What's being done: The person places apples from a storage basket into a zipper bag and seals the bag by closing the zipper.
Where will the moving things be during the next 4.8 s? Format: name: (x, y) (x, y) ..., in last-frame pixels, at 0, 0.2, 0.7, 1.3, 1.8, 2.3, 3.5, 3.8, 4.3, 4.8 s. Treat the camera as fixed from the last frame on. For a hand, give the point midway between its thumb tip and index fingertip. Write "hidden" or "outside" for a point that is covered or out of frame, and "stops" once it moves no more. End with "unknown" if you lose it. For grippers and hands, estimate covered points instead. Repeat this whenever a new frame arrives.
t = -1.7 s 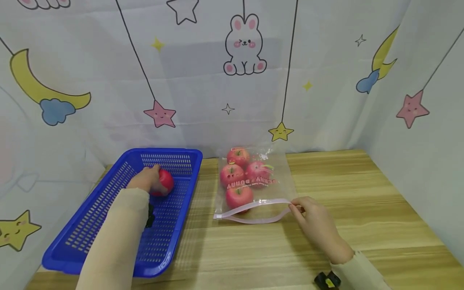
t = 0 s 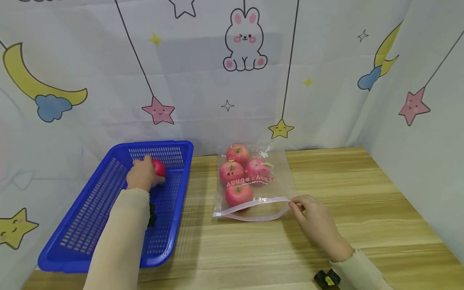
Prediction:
red apple: (156, 171) (155, 169) (160, 176) (162, 174) (161, 177) (162, 179) (159, 179) (160, 180) (157, 179) (159, 175)
left hand: (154, 168) (153, 167) (157, 171) (161, 171) (160, 172) (157, 178) (156, 176) (157, 177) (154, 177) (158, 173)

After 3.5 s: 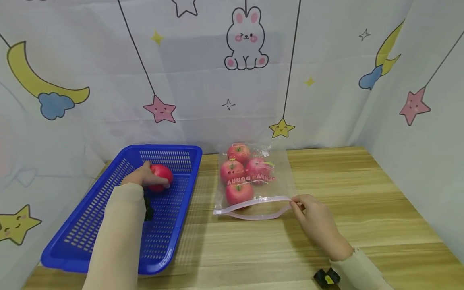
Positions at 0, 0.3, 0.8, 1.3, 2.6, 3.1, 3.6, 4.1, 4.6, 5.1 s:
red apple: (160, 177) (161, 179) (158, 178) (160, 173) (170, 164) (173, 163) (181, 164) (188, 165) (199, 167) (209, 173)
left hand: (158, 174) (159, 175) (156, 175) (159, 172) (168, 163) (171, 162) (179, 162) (186, 163) (197, 166) (208, 174)
right hand: (286, 202) (286, 201) (285, 200) (285, 201) (285, 202) (285, 201) (284, 200) (283, 198) (281, 195) (281, 192)

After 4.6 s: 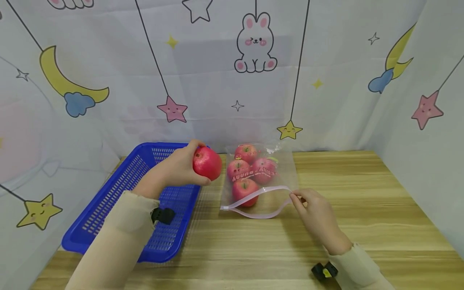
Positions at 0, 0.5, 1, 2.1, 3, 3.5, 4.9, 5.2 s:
red apple: (207, 164) (216, 170) (226, 180) (259, 204) (272, 214) (274, 214) (272, 207) (273, 204)
left hand: (205, 164) (215, 171) (225, 181) (255, 202) (268, 211) (271, 210) (268, 207) (270, 204)

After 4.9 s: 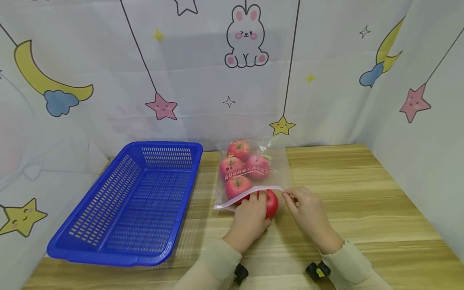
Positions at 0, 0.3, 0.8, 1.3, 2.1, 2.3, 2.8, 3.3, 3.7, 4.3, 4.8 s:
red apple: (265, 204) (266, 201) (267, 197) (266, 190) (265, 185) stops
left hand: (262, 204) (263, 201) (264, 194) (263, 188) (270, 187) (269, 195) (269, 209) (258, 217) (243, 217) (223, 213) (216, 211)
right hand: (279, 193) (279, 194) (277, 193) (279, 194) (282, 192) (283, 191) (285, 188) (285, 192) (278, 196) (257, 199) (235, 206)

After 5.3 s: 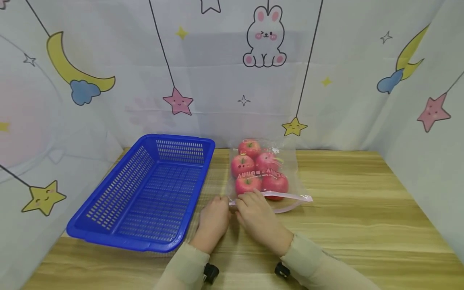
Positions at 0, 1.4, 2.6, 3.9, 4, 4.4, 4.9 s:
right hand: (233, 206) (228, 200) (237, 199) (245, 199) (245, 199) stops

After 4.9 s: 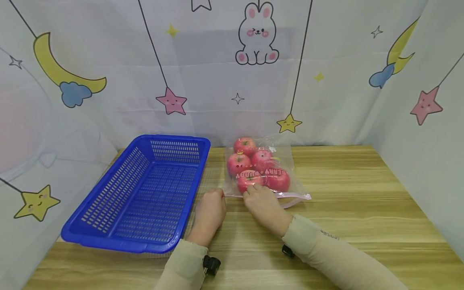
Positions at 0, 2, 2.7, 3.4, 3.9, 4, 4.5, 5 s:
right hand: (245, 197) (258, 196) (262, 196) (266, 196) (268, 197) (268, 197) (269, 197) (273, 197)

